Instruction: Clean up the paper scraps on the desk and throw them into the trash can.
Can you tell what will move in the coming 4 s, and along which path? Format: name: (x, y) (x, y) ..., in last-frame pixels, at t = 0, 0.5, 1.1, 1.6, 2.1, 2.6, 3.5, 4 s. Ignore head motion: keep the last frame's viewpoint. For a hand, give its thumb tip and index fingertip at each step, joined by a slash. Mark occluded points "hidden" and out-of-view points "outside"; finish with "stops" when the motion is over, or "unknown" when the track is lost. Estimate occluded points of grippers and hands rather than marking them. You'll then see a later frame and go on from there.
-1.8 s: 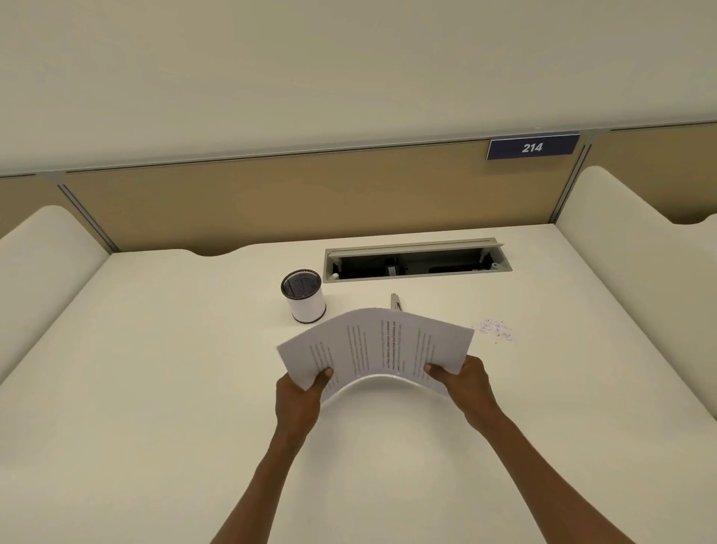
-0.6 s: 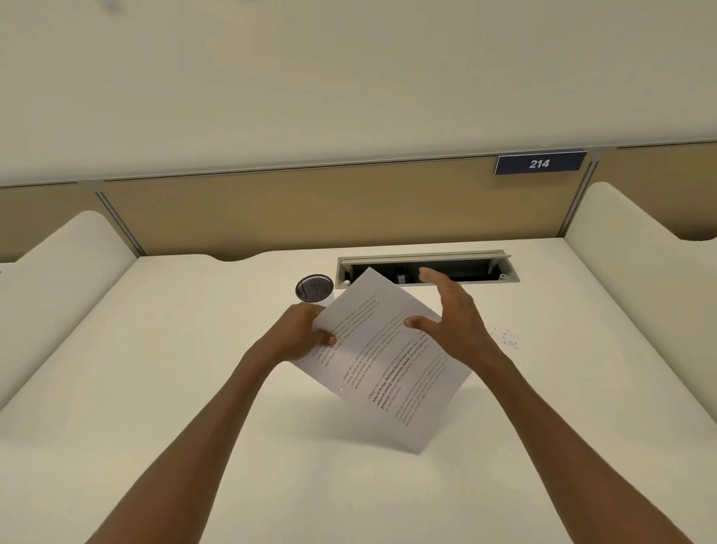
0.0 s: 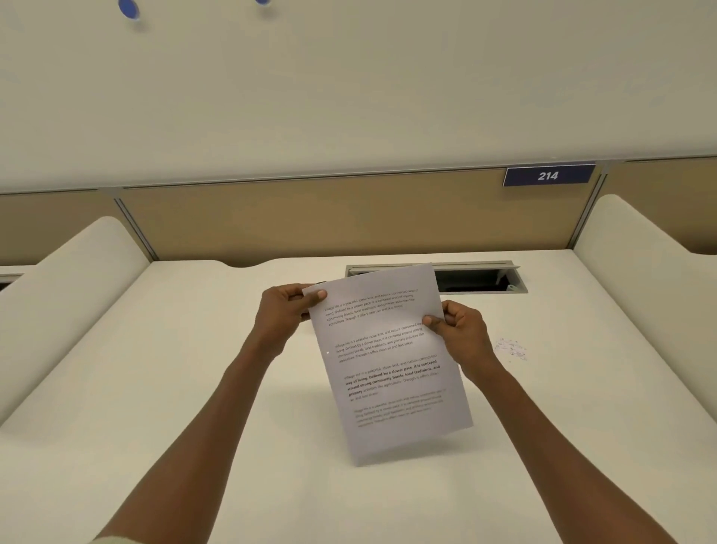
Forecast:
printed paper sheets: (389, 362) (374, 374) (360, 400) (354, 400) (363, 398) (368, 388) (373, 390) (375, 391)
grey and yellow stapler: (411, 310) (411, 310) (411, 310) (405, 311) (410, 310) (427, 283) (395, 295) (395, 294)
left hand: (323, 295)/(322, 295) (322, 321)/(327, 319) (320, 344)/(324, 339) (321, 341)/(326, 339) (331, 337)/(337, 336) (343, 325)/(347, 324) (369, 323)/(374, 321) (370, 322)/(376, 320)
right hand: (425, 317)/(426, 315) (413, 344)/(413, 340) (430, 345)/(428, 343) (421, 327)/(402, 322) (423, 327)/(424, 321) (422, 297)/(430, 298) (387, 321)/(382, 306) (388, 317)/(384, 307)

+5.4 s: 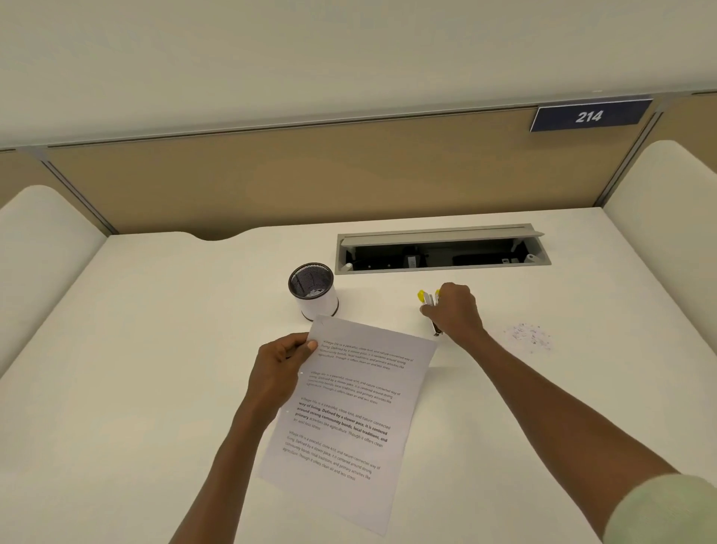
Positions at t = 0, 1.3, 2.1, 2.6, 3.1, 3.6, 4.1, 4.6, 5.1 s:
printed paper sheets: (350, 415) (364, 392) (382, 386) (383, 394) (355, 424) (359, 408) (350, 418) (337, 425) (346, 420)
left hand: (312, 344)/(322, 338) (298, 334)/(307, 325) (308, 356)/(316, 350) (305, 363)/(316, 356) (346, 372)/(365, 362) (305, 356)/(277, 331) (245, 375)/(261, 367) (235, 385)/(251, 374) (237, 380)/(259, 372)
right hand: (427, 310)/(445, 311) (410, 377)/(403, 360) (433, 355)/(431, 338) (440, 357)/(447, 333) (327, 365)/(359, 342) (413, 318)/(414, 350) (442, 324)/(423, 309) (430, 329)/(412, 315) (432, 324)/(418, 312)

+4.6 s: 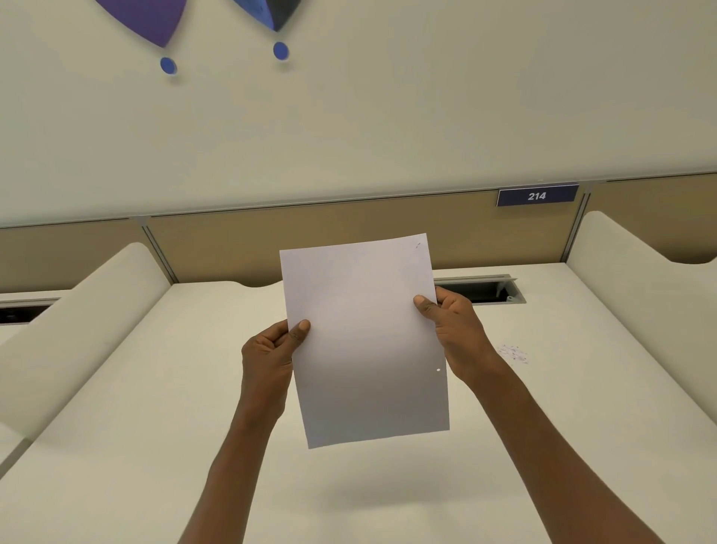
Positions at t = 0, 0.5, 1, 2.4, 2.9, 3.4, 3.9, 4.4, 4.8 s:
printed paper sheets: (365, 341) (370, 342) (392, 326) (355, 357) (283, 398) (261, 399) stops
left hand: (306, 323)/(314, 321) (306, 323)/(317, 322) (356, 319)/(364, 311) (303, 361)/(303, 354) (243, 394)/(238, 387) (225, 402)/(218, 396) (218, 404)/(212, 391) (217, 403)/(213, 393) (222, 384)/(219, 373)
right hand: (418, 297)/(408, 291) (420, 297)/(412, 292) (393, 321)/(436, 277) (400, 342)/(397, 342) (333, 392)/(334, 389) (301, 403)/(308, 379) (292, 407)/(300, 385) (290, 405)/(299, 378) (302, 394)/(309, 375)

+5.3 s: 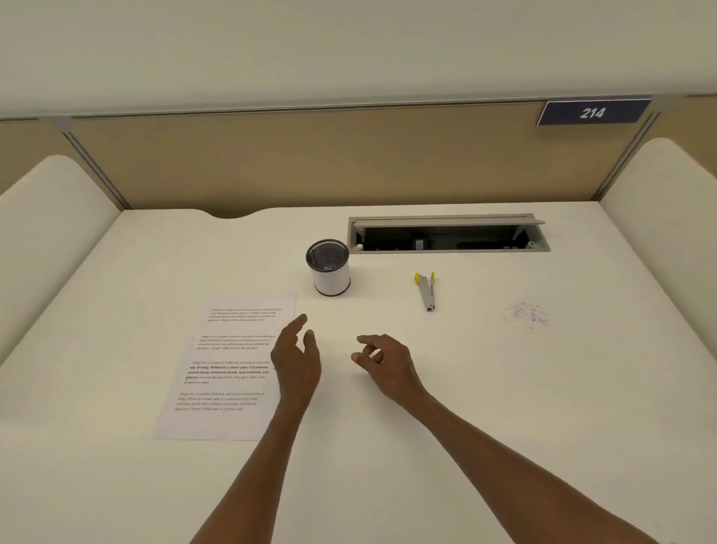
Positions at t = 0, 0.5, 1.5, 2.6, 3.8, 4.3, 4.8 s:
pinch of paper scraps: hidden hidden hidden (350, 246) (323, 255) hidden hidden
left hand: (306, 334)/(304, 317) (376, 356)/(355, 334) stops
right hand: (356, 355)/(358, 340) (502, 345)/(492, 346) (513, 323)/(502, 329) (361, 252)/(362, 256) (338, 247)/(323, 251) (392, 277)/(386, 274) (521, 306)/(512, 301)

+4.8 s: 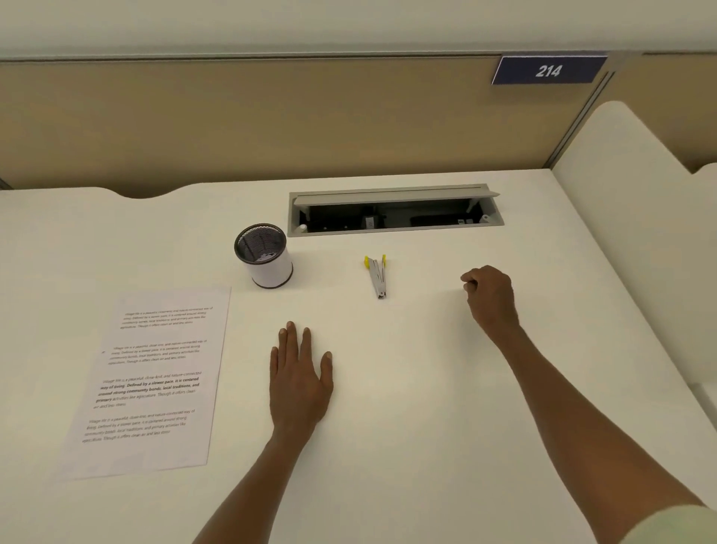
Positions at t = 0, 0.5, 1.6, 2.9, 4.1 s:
pinch of paper scraps: hidden hidden (485, 286) (275, 229) (257, 248)
right hand: (474, 288)/(466, 283) (478, 297)/(465, 299) (486, 290)/(485, 284) (277, 229)/(276, 225) (272, 239)/(262, 247)

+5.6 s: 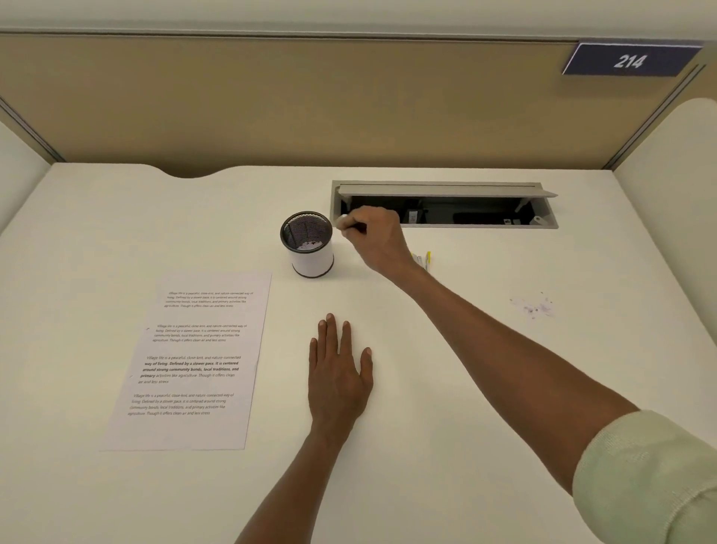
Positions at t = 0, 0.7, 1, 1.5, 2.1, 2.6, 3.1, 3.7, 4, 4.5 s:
bunch of small paper scraps: (534, 304) (534, 304) (534, 305) (534, 308) (534, 312) (535, 310) (542, 305) (516, 282) (430, 247) (314, 216)
right hand: (353, 230)/(342, 229) (547, 303)/(541, 286) (539, 314)/(537, 308) (542, 313)/(543, 307) (530, 316)/(525, 318) (539, 309)/(533, 321) (550, 306)/(542, 302) (508, 286)/(510, 281) (428, 253)/(426, 247) (318, 223)/(317, 217)

